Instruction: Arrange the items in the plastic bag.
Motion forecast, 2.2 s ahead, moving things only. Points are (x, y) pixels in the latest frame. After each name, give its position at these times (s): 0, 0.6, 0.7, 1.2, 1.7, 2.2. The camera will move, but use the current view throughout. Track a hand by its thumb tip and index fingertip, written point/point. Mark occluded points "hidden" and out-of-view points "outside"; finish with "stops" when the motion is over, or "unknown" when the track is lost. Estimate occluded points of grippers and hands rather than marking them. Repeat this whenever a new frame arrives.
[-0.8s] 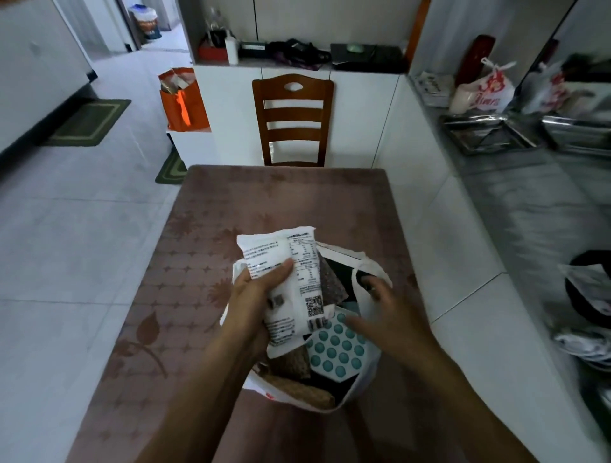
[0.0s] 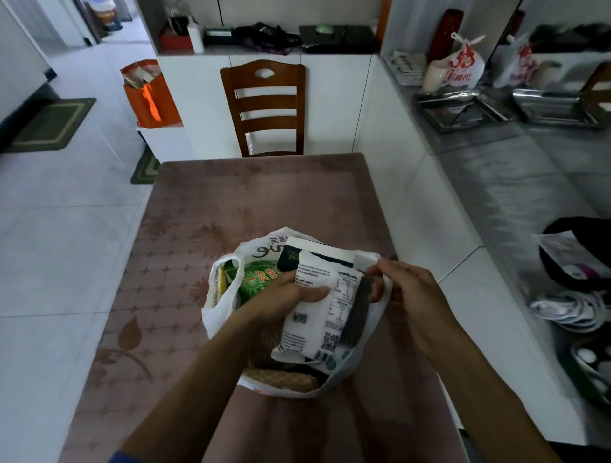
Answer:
white printed snack packet: (317, 309) (331, 306) (319, 304) (292, 298) stops
white plastic shopping bag: (294, 317) (296, 310) (295, 310) (292, 312) (272, 298) (255, 231)
left hand: (328, 290)/(333, 284) (328, 281)/(335, 277) (317, 277)/(322, 270) (231, 298)/(208, 279) (196, 196)/(201, 201) (187, 177)/(197, 189)
right hand: (378, 258)/(362, 276) (367, 267)/(368, 272) (364, 266)/(366, 270) (353, 261)/(350, 266) (339, 199)/(343, 203) (327, 183)/(321, 185)

